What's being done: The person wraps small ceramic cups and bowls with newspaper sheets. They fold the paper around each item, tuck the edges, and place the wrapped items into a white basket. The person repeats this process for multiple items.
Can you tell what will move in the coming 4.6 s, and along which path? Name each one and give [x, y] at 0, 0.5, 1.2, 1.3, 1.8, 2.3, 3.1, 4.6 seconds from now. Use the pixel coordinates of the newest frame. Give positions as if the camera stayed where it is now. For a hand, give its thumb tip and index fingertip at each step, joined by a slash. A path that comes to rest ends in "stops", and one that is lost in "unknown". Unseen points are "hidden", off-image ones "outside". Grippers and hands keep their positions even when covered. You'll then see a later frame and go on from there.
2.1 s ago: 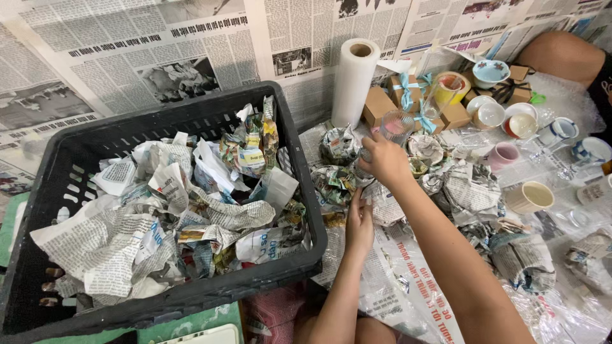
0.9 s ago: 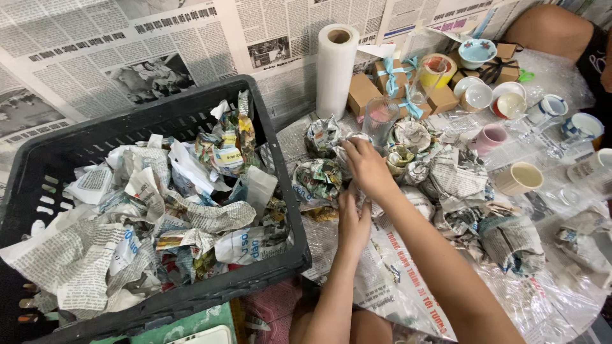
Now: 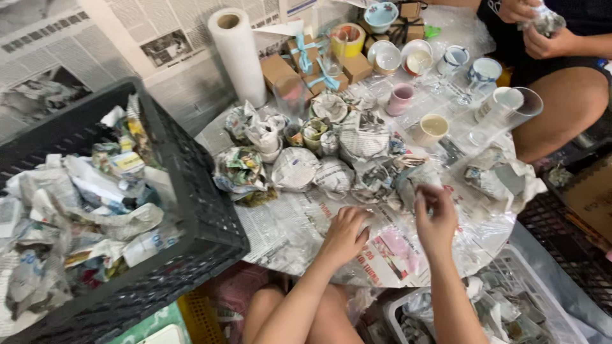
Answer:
small pink cup: [400, 98] [400, 96] [405, 156] [386, 196] [361, 241] stops
newspaper sheet with green and yellow print: hidden hidden [465, 341] [465, 341] [465, 341] outside outside [299, 227]
left hand: [368, 231]/[370, 216] [374, 236]/[379, 223] [355, 220]/[353, 202] [350, 223]/[347, 206] [343, 251]/[341, 234] [365, 291]/[358, 286] [400, 310]/[395, 291] [267, 255]/[286, 240]
right hand: [418, 194]/[420, 187] [393, 115]/[390, 107] [415, 172]/[420, 168] [391, 215]/[404, 206] [360, 257]/[366, 250] outside/[499, 323] [482, 299]/[489, 291] [329, 253]/[312, 243]

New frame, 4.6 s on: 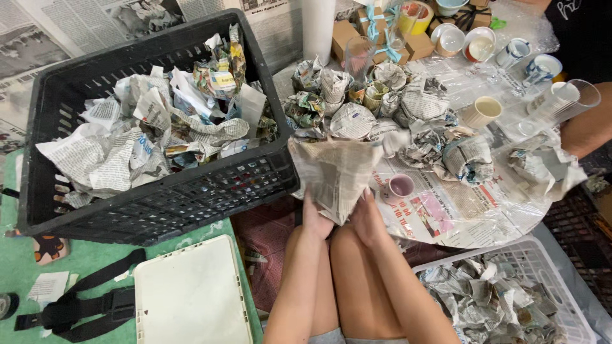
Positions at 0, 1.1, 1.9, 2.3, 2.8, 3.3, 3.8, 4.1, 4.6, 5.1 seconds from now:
small pink cup: [398, 188] [398, 188] [378, 180] [359, 181] [351, 184] [347, 181] hidden hidden hidden hidden
newspaper sheet with green and yellow print: [337, 175] [338, 186] [338, 184] [343, 186] [339, 187] [355, 176] [360, 175] [367, 171] [356, 182] [360, 185]
left hand: [310, 188]/[326, 180] [369, 206]/[360, 186] [364, 206]/[364, 192] [329, 195]/[321, 183] [315, 194]/[301, 192] [339, 184]/[341, 184] [353, 188]/[354, 177] [362, 195]/[361, 177] [350, 187]/[344, 175] [352, 188]/[337, 179]
right hand: [368, 191]/[351, 184] [405, 207]/[421, 193] [380, 185]/[392, 168] [357, 184]/[368, 169] [347, 186]/[360, 176] [360, 191]/[363, 181] [360, 199]/[362, 192] [371, 196]/[396, 182] [354, 212]/[365, 184] [362, 213]/[371, 183]

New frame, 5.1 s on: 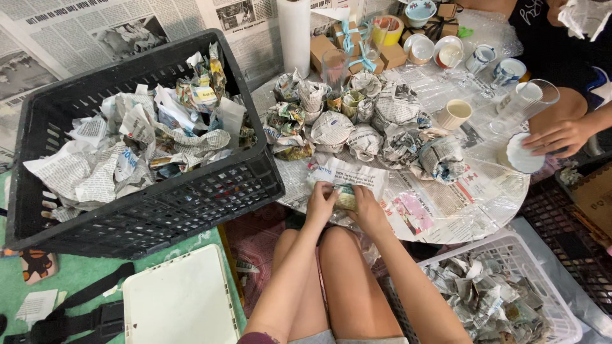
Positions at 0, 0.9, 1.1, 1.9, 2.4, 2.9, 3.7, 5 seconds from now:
left hand: [338, 193]/[323, 185] [333, 194]/[329, 189] [331, 191]/[327, 189] [340, 190]/[332, 180] [330, 176]/[320, 162] [328, 179]/[324, 175] [341, 189]/[330, 180] [343, 181]/[340, 171]
right hand: [348, 216]/[355, 186] [347, 212]/[353, 186] [348, 214]/[352, 187] [350, 204]/[351, 179] [347, 207]/[350, 188] [347, 210]/[350, 191] [350, 194]/[350, 174] [373, 193]/[386, 181]

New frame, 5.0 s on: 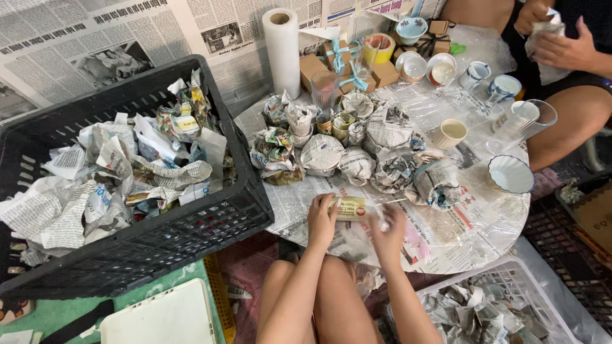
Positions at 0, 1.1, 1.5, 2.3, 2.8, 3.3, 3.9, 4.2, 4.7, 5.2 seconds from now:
newspaper sheet with green and yellow print: [351, 208] [364, 214] [371, 212] [362, 212] [361, 212] [342, 201] [307, 173] [305, 172] [308, 171] [312, 175]
left hand: [337, 205]/[333, 194] [360, 224]/[369, 210] [367, 227]/[375, 211] [353, 206]/[361, 195] [353, 201]/[351, 195] [331, 194]/[326, 186] [309, 185]/[293, 179] [305, 182]/[287, 180] [313, 181]/[287, 180] [323, 185]/[301, 176]
right hand: [368, 218]/[382, 205] [365, 228]/[369, 209] [353, 221]/[360, 207] [355, 226]/[368, 202] [352, 220]/[369, 199] [335, 212]/[350, 190] [306, 186]/[319, 170] [313, 200]/[327, 175] [475, 168]/[480, 156] [445, 142]/[447, 136]

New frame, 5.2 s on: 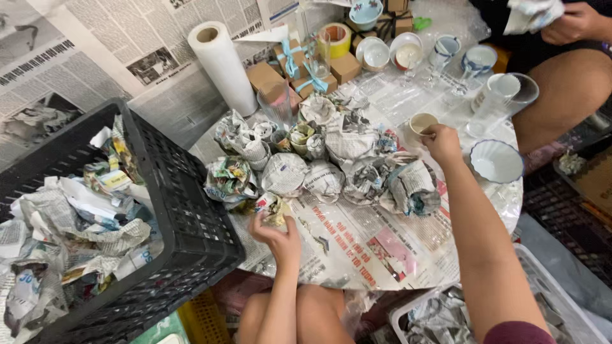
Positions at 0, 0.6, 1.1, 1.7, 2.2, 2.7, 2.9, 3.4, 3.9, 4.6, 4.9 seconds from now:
cream ribbed mug: [422, 129] [387, 223] [354, 247] stops
newspaper sheet with blue print: hidden hidden hidden [506, 329] [516, 320] [470, 331] [439, 322] [336, 307] [315, 280] [353, 299] [333, 302]
left hand: [286, 217]/[260, 213] [305, 224]/[287, 207] [330, 274]/[330, 259] [448, 330]/[447, 324] outside outside/[439, 315] outside/[425, 317] [326, 289]/[321, 283] [276, 270]/[287, 269] outside/[330, 308] [291, 307]/[285, 285]
right hand: [422, 140]/[423, 132] [394, 250]/[396, 239] [357, 271]/[355, 259] [480, 341]/[504, 332] [521, 335]/[526, 338] [502, 341]/[502, 341] [465, 333]/[463, 327] [357, 333]/[362, 308] [349, 299]/[345, 293] [400, 280]/[395, 280] [379, 275]/[384, 266]

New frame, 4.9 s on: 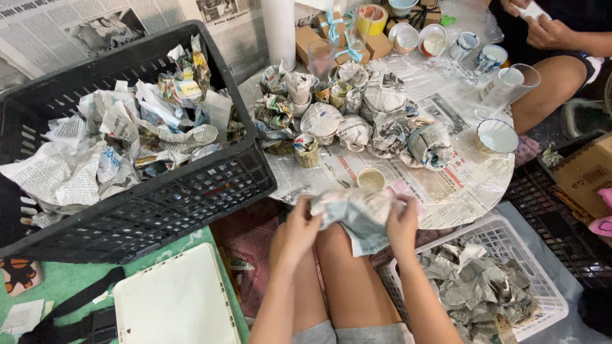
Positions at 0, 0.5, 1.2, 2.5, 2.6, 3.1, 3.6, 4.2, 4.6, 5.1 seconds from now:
cream ribbed mug: [371, 181] [381, 179] [427, 186] [383, 194] [371, 187] [375, 183] [380, 186] [378, 183] [381, 191] hidden
newspaper sheet with blue print: [356, 216] [345, 204] [361, 199] [347, 182] [345, 182] [361, 194] [367, 197] [387, 203] [382, 195] [376, 192]
left hand: [324, 211]/[318, 196] [335, 204]/[314, 186] [334, 177]/[327, 168] [381, 219]/[368, 187] [372, 217]/[368, 188] [334, 186]/[320, 172] [339, 178]/[333, 177] [356, 175]/[358, 179] [375, 199]/[379, 186] [364, 204]/[369, 181]
right hand: [394, 201]/[399, 195] [378, 195]/[383, 188] [414, 207]/[423, 196] [386, 216]/[391, 209] [375, 208]/[378, 204] [375, 200]/[379, 192] [379, 206]/[387, 194] [410, 207]/[409, 209] [402, 198]/[396, 187] [386, 196]/[386, 189]

